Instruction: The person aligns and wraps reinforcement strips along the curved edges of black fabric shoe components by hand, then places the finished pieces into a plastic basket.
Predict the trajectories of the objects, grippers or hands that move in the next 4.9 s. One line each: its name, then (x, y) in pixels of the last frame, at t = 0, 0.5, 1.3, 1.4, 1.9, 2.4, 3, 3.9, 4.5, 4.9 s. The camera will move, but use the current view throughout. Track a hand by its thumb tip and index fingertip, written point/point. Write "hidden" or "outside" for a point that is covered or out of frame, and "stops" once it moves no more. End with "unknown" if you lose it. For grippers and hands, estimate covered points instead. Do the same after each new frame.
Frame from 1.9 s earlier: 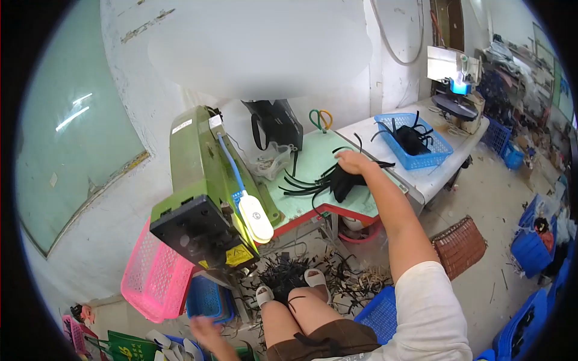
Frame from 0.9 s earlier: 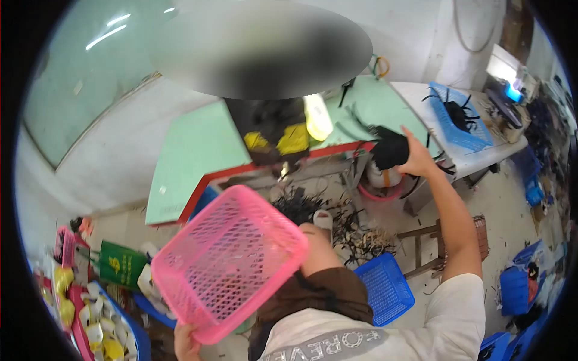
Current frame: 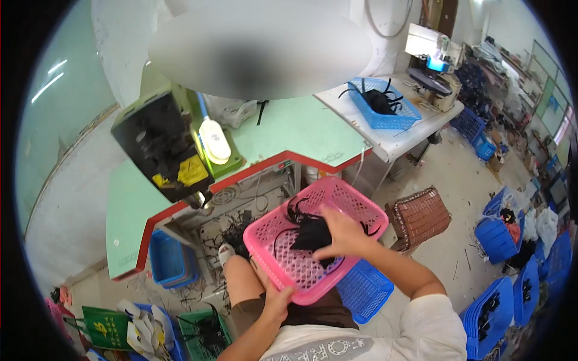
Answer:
pink plastic basket: (314, 239) (375, 217) (391, 84) (390, 82) (383, 86) stops
bundle of black fabric pieces with strips: (312, 233) (377, 217) (394, 81) (397, 80) hidden hidden hidden (388, 84) stops
green plastic basket: (203, 336) (203, 336) (203, 336) (203, 336) (203, 336) (201, 340) (185, 347) (128, 297) (116, 213) (121, 206)
bundle of black fabric pieces with strips: (210, 334) (210, 334) (210, 334) (210, 334) (210, 334) (207, 335) (187, 334) (135, 302) (186, 251) (223, 274)
left hand: (294, 288)/(282, 269) (339, 317)/(326, 275) outside outside outside (226, 359)/outside outside (184, 348)/(167, 341) (120, 243)/(128, 242) (178, 265)/(163, 261)
right hand: (318, 255)/(325, 207) (372, 297)/(357, 282) (428, 99)/(431, 93) (427, 97)/(431, 92) (397, 175)/(402, 167) (275, 239)/(282, 220) (187, 320)/(173, 298) (141, 304)/(110, 267) (219, 254)/(191, 241) (252, 278)/(237, 273)

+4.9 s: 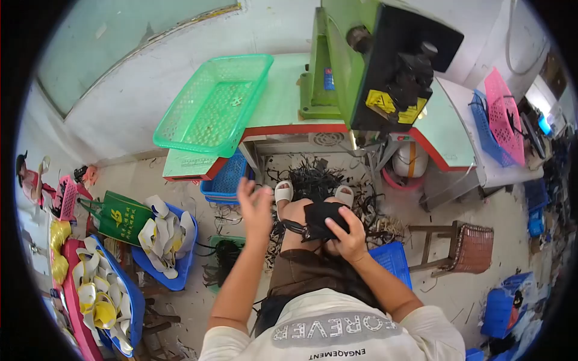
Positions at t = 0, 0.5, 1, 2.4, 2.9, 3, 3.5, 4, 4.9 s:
bundle of black fabric pieces with strips: (323, 221) (336, 246) (344, 242) (383, 244) stops
single black fabric shoe piece with strip: hidden hidden hidden (375, 220) (386, 206) (387, 199) (385, 177) (381, 173) (363, 167)
left hand: (267, 190)/(246, 179) (331, 268)/(329, 241) (329, 256)/(321, 239) (376, 213)/(371, 202) (367, 198)/(378, 203) (370, 190)/(381, 200) (374, 166)/(383, 177) (368, 166)/(376, 174) (335, 175)/(346, 176)
right hand: (336, 233)/(327, 223) (350, 255)/(347, 241) (364, 244)/(362, 232) (387, 238)/(391, 229) (407, 225)/(405, 219) (413, 219)/(406, 209) (411, 195)/(405, 190) (407, 188)/(401, 182) (390, 163)/(387, 160)

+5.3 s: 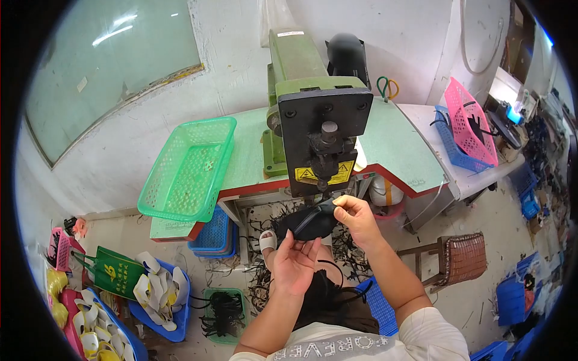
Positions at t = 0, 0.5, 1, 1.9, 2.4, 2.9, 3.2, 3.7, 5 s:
single black fabric shoe piece with strip: (310, 222) (310, 223) (302, 230) (327, 216) (316, 218) (309, 223) (300, 231) (283, 252) (291, 255)
left hand: (285, 234)/(296, 233) (285, 236)/(297, 231) (271, 242)/(290, 240) (319, 221)/(291, 208) (304, 218)/(280, 206) (290, 228)/(284, 227) (284, 245)/(276, 241) (258, 257)/(263, 244) (278, 262)/(282, 254)
right hand: (334, 210)/(333, 207) (335, 210)/(332, 209) (326, 230)/(325, 219) (343, 209)/(343, 205) (340, 207)/(338, 202) (326, 214)/(330, 223) (313, 218)/(317, 226) (315, 267)/(309, 270) (293, 261)/(299, 257)

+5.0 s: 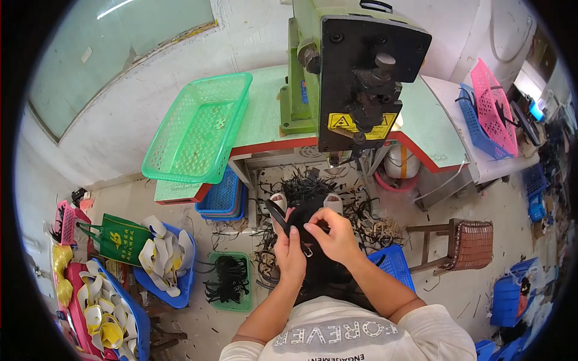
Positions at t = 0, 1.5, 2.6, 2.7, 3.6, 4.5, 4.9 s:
single black fabric shoe piece with strip: (305, 221) (313, 215) (305, 216) (308, 213) (314, 216) (323, 230) (324, 234)
left hand: (291, 228)/(295, 220) (311, 225)/(307, 217) (304, 219)/(300, 218) (309, 224)/(301, 220) (305, 221)/(308, 220) (313, 226)/(312, 228) (320, 232)/(313, 226)
right hand: (307, 228)/(314, 224) (323, 218)/(332, 212) (317, 231)/(311, 234) (316, 224)/(320, 222) (322, 218)/(333, 211) (329, 210)/(337, 208) (327, 213)/(328, 209)

